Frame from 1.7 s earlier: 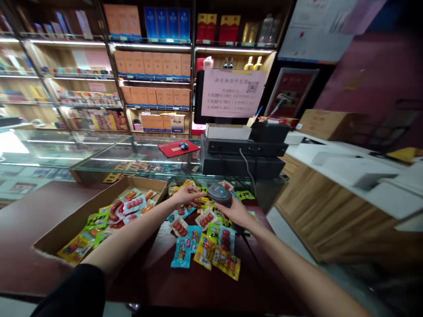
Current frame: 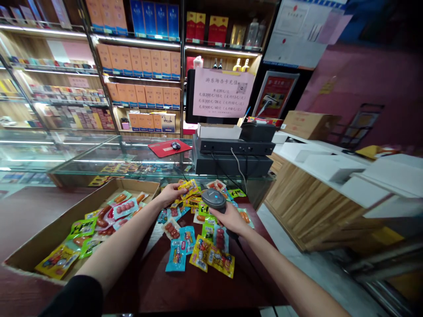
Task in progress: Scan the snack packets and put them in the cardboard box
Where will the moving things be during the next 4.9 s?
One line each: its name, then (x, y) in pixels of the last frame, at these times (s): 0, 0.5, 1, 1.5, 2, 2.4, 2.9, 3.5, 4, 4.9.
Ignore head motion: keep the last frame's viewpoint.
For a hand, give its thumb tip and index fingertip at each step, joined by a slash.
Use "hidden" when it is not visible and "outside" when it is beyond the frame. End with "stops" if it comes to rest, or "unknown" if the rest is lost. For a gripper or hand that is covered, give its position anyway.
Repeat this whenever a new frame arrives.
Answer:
handheld barcode scanner: (214, 201) (212, 200) (210, 198) (179, 193) (196, 191) (220, 193) (222, 199) (225, 196) (222, 187) (220, 185)
yellow snack packet: (189, 188) (192, 192) (187, 186) (113, 195) hidden hidden hidden hidden hidden hidden
long yellow sausage packet: hidden hidden hidden hidden hidden hidden hidden (190, 195) (196, 187) (200, 183)
left hand: (190, 190)/(189, 189) (192, 193)/(188, 189) (188, 187)/(183, 185) (113, 182)/(111, 181) (159, 184)/(155, 182) (202, 191)/(196, 189) (194, 202)/(196, 202) (186, 202)/(184, 197) (199, 195)/(191, 189) (200, 199)/(196, 189)
right hand: (210, 209)/(211, 208) (207, 208)/(208, 201) (204, 207)/(204, 200) (174, 206)/(179, 208) (191, 202)/(191, 195) (216, 203)/(216, 197) (217, 207)/(219, 207) (219, 203)/(223, 206) (215, 194)/(218, 197) (213, 193)/(217, 197)

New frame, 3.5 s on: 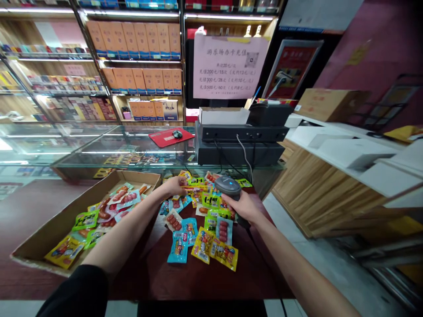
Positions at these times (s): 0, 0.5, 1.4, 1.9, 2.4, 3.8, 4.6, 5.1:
handheld barcode scanner: (228, 188) (224, 179) (223, 177) (200, 181) (205, 180) (227, 200) (209, 210) (210, 208)
long yellow sausage packet: (190, 188) (196, 179) (201, 175) (142, 171) (142, 191) stops
green snack packet: (211, 201) (211, 201) (211, 201) hidden hidden (199, 193) (189, 192) (188, 190)
left hand: (187, 194)/(185, 188) (200, 187)/(192, 180) (201, 191)/(198, 181) (143, 185)/(140, 177) (158, 184)/(156, 179) (199, 196)/(195, 192) (188, 193)/(186, 191) (186, 188)/(183, 188)
right hand: (221, 195)/(226, 198) (217, 186)/(220, 189) (215, 186)/(219, 189) (193, 191)/(200, 194) (198, 190)/(203, 192) (222, 209)/(222, 210) (203, 222)/(203, 211) (204, 219)/(204, 208)

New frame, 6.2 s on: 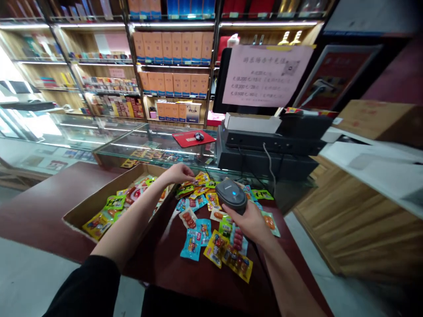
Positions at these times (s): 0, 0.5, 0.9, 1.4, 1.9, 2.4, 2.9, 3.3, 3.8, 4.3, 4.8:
handheld barcode scanner: (231, 195) (264, 211) (258, 215) (246, 220) (246, 220) (246, 220) (244, 217) (253, 216) (258, 216) stops
green snack packet: (159, 176) (157, 186) stops
yellow snack packet: hidden (217, 203) (215, 202) (216, 194) (222, 197) (222, 197) (181, 185) (138, 200) stops
left hand: (195, 181)/(192, 178) (216, 201)/(221, 198) (213, 203)/(217, 192) (215, 196)/(212, 191) (222, 198)/(220, 193) (222, 198)/(221, 193) (180, 185)/(177, 181) (141, 181)/(139, 181) (221, 201)/(217, 201) (226, 228)/(223, 220) (223, 222)/(219, 217)
right hand: (224, 205)/(225, 198) (257, 217)/(258, 209) (250, 223)/(251, 219) (240, 228)/(241, 222) (238, 228)/(240, 220) (240, 228)/(240, 224) (236, 227)/(238, 225) (244, 226)/(247, 228) (249, 224)/(249, 220) stops

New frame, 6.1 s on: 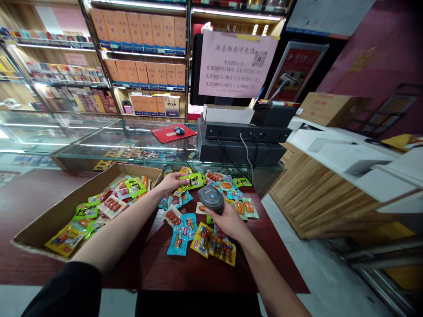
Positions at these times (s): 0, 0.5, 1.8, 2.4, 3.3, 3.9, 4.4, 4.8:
handheld barcode scanner: (211, 199) (210, 199) (222, 191) (228, 192) (217, 196) (214, 195) (214, 195) (207, 191)
green snack packet: (192, 181) (192, 181) (135, 186) stops
green snack packet: (210, 218) (210, 218) (210, 218) (218, 210) (197, 182) (197, 180) (189, 174) (164, 183)
left hand: (192, 183)/(189, 178) (193, 183)/(188, 179) (208, 185)/(204, 183) (216, 217)/(221, 210) (199, 184)/(196, 179) (199, 182)/(196, 178) (190, 176)/(186, 171) unknown
right hand: (206, 208)/(207, 200) (205, 208)/(206, 199) (216, 200)/(218, 192) (222, 200)/(223, 197) (213, 205)/(215, 200) (210, 205)/(213, 204) (209, 204)/(211, 201) (201, 200)/(203, 198)

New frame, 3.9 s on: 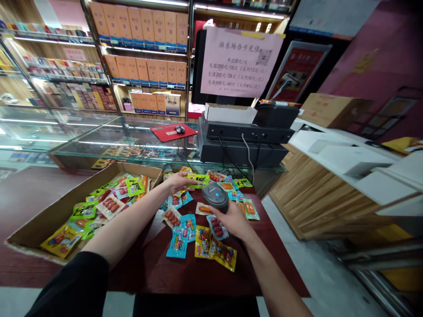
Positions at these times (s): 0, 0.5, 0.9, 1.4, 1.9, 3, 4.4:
handheld barcode scanner: (215, 196) (215, 196) (208, 192) (220, 190) (232, 194) (220, 199) (200, 200)
green snack packet: (198, 180) (190, 174) (164, 183) (129, 195) (87, 209) stops
blue packet of mini sausages: (217, 227) (217, 227) (217, 227) (217, 227) (219, 227) (188, 190) (176, 189)
left hand: (200, 182)/(196, 178) (191, 176)/(187, 171) unknown
right hand: (211, 206)/(213, 205) (210, 206)/(212, 202) (202, 201)/(204, 199) (214, 200)/(214, 193) (226, 203)/(226, 200) (215, 209)/(217, 199) (194, 212)/(196, 201)

